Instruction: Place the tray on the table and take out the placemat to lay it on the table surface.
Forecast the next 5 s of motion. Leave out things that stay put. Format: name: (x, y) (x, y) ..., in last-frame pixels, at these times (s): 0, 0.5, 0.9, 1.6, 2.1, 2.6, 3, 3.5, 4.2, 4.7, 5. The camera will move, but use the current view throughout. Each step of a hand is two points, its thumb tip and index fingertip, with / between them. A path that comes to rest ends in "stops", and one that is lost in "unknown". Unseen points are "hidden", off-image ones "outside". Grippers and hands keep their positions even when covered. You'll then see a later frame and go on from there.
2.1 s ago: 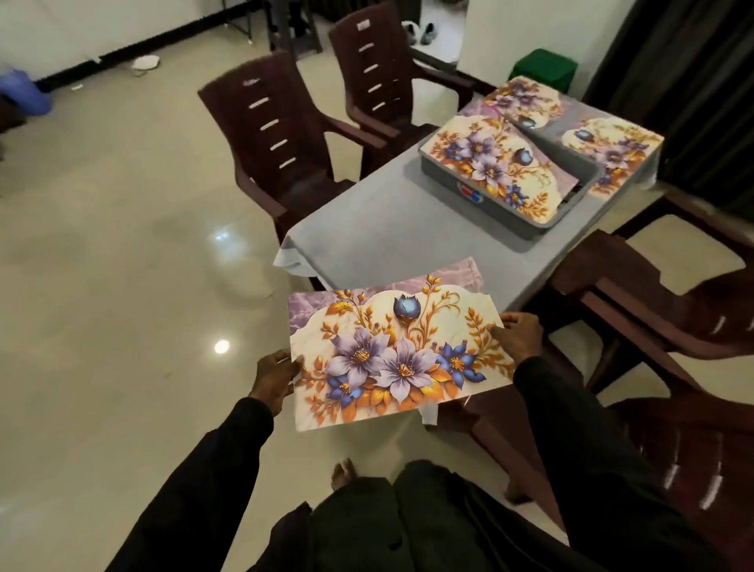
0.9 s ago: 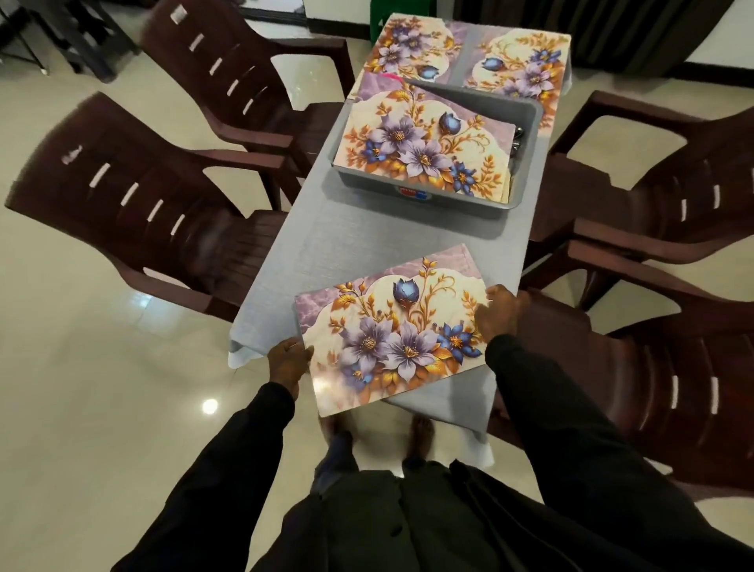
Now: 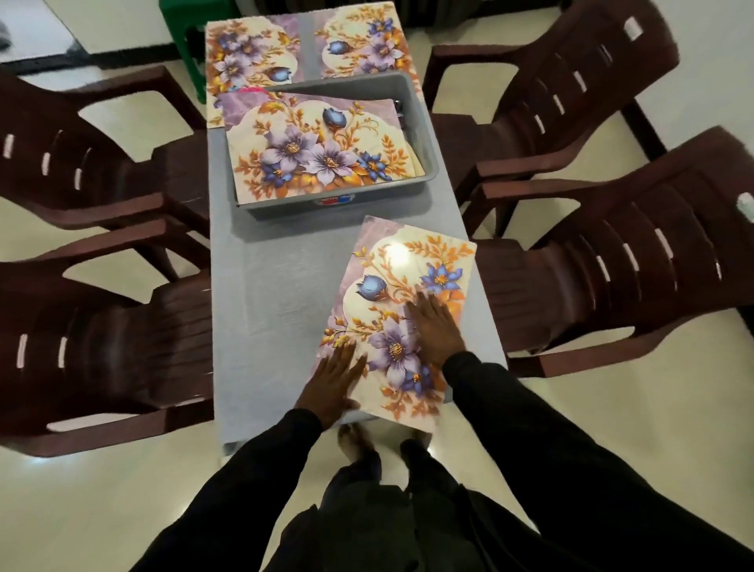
floral placemat: (395, 318) (404, 306) (410, 303) (413, 303) (416, 303) (420, 304) (424, 306) (426, 296) stops
floral placemat: (318, 145) (318, 145) (318, 145) (318, 145) (318, 145) (318, 145) (318, 145) (318, 145) (321, 146) (315, 154) (280, 162)
left hand: (354, 417)/(361, 357) (411, 403)/(394, 359) (418, 419)/(410, 366) (422, 420)/(418, 365) (423, 406)/(416, 361) (424, 405)/(417, 361) (401, 394)/(393, 361) (276, 250)/(277, 248) (247, 161)/(241, 160) (238, 154)/(227, 155) (201, 185)/(191, 184)
right hand: (416, 332)/(410, 301) (438, 412)/(431, 374) (462, 399)/(450, 366) (469, 401)/(456, 369) (469, 407)/(458, 373) (472, 401)/(459, 371) (455, 377)/(454, 358) (393, 224)/(388, 228) (381, 148)/(379, 146) (384, 141)/(381, 142) (366, 138)/(372, 143)

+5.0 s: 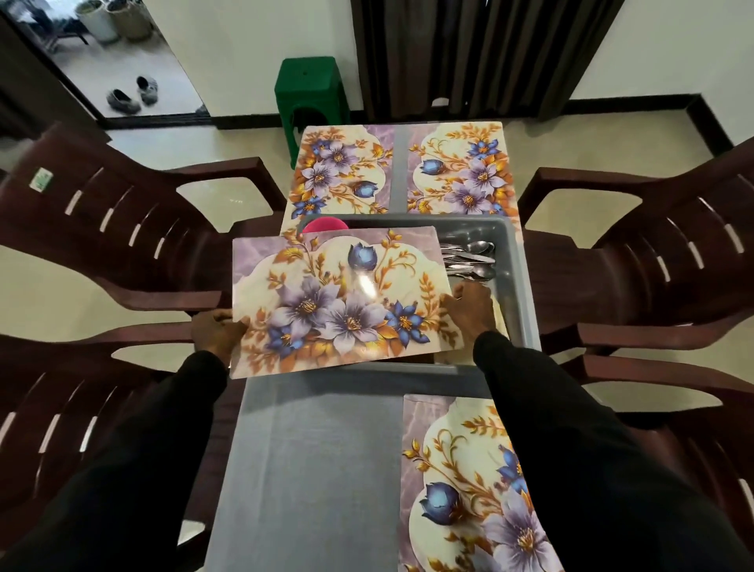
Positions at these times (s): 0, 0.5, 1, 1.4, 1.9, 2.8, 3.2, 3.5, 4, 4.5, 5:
floral placemat: (342, 301) (332, 308) (324, 387) (294, 516) (322, 558) (338, 541) (329, 535) (314, 537) (313, 538) (297, 529) (289, 526)
left hand: (249, 324)/(241, 320) (228, 338)/(228, 334) (197, 412)/(199, 405) (160, 533)/(165, 519) (193, 569)/(192, 559) outside/(238, 559) outside/(280, 550) outside/(271, 521) outside/(260, 541) outside outside
right hand: (447, 297)/(453, 304) (433, 285)/(444, 293) (442, 389)/(453, 406) (423, 542)/(429, 570) outside outside/(414, 525) outside/(389, 553) outside outside outside outside

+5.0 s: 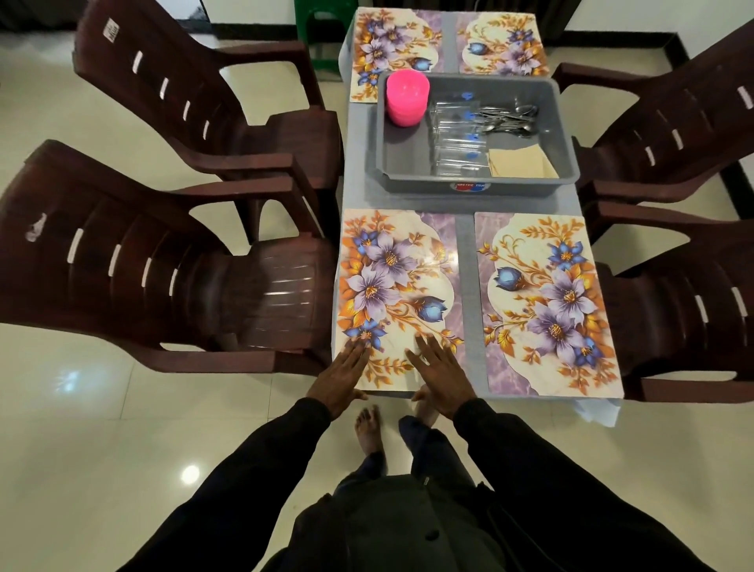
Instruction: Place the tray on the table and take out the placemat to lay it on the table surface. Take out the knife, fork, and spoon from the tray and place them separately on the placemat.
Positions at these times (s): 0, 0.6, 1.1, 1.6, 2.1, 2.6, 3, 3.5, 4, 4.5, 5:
left hand: (364, 398)/(366, 347) (364, 393)/(365, 343) (363, 391)/(365, 342) (364, 391)/(366, 343) (363, 391)/(366, 341) (355, 387)/(348, 362) (204, 415)/(200, 397) outside outside outside outside
right hand: (413, 395)/(409, 346) (412, 393)/(408, 345) (411, 395)/(407, 346) (417, 396)/(410, 348) (417, 394)/(409, 347) (397, 374)/(400, 359) (256, 382)/(264, 376) (2, 416)/outside outside outside outside

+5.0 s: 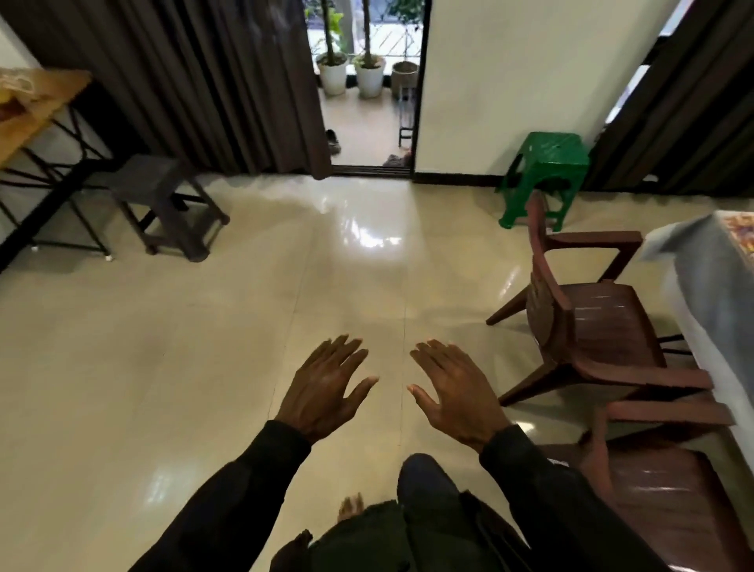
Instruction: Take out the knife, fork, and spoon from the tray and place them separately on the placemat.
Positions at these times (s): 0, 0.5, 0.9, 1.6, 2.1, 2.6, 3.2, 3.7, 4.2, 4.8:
left hand: (372, 378)/(363, 352) (415, 233)/(411, 223) (460, 170)/(455, 164) (524, 95)/(524, 91) (583, 82)/(582, 81) (665, 83)/(665, 84) outside outside outside outside
right hand: (411, 387)/(415, 351) (448, 244)/(453, 229) (488, 180)/(493, 171) (543, 109)/(554, 109) (605, 99)/(616, 101) (691, 99)/(700, 102) outside outside outside outside

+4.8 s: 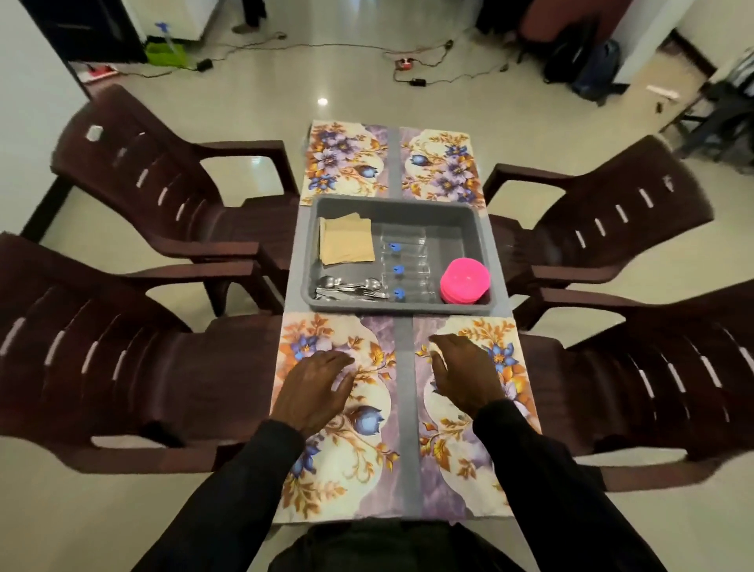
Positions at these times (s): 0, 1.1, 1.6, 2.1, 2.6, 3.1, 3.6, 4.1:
left hand: (351, 374)/(349, 363) (408, 300)/(408, 298) (401, 304)/(401, 302) (372, 303)/(375, 298) (334, 301)/(339, 298) (319, 303)/(323, 301) stops
right hand: (437, 357)/(434, 341) (479, 262)/(476, 251) (468, 267)/(463, 254) (442, 261)/(426, 247) (371, 277)/(364, 273) (358, 287)/(356, 286) stops

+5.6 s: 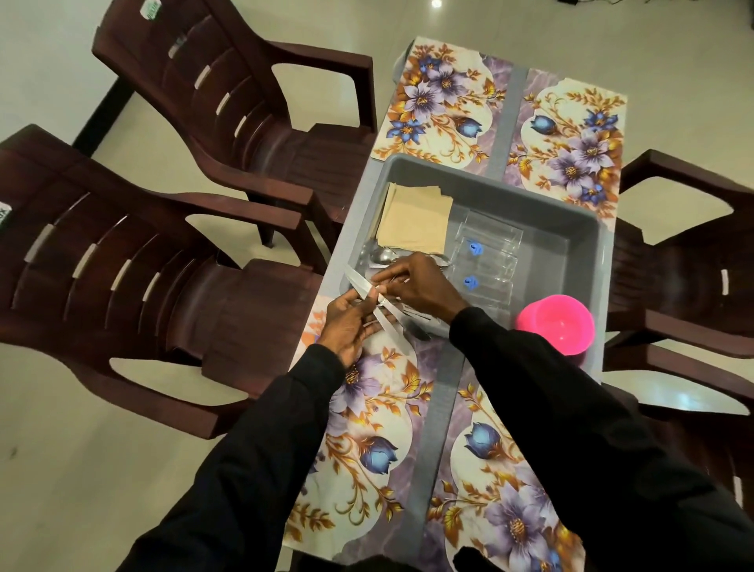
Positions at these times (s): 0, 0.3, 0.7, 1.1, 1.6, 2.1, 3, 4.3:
pair of steel table knives: (379, 309) (353, 321) (344, 332) (350, 337) (349, 337) (350, 337) (345, 338) (382, 381)
steel table knife: hidden hidden hidden hidden (379, 284) (391, 280) (384, 284) (426, 406)
left hand: (376, 296)/(381, 290) (355, 307)/(361, 304) (349, 324)/(356, 317) (350, 325)/(352, 314) (352, 326)/(354, 316) (352, 326)/(353, 316) (347, 329)/(351, 320) (395, 410)/(393, 403)
right hand: (383, 286)/(378, 281) (416, 287)/(409, 293) (406, 286)/(397, 288) (396, 298)/(394, 295) (391, 298)/(394, 291) (401, 290)/(411, 284) (398, 295)/(401, 290) (416, 416)/(421, 405)

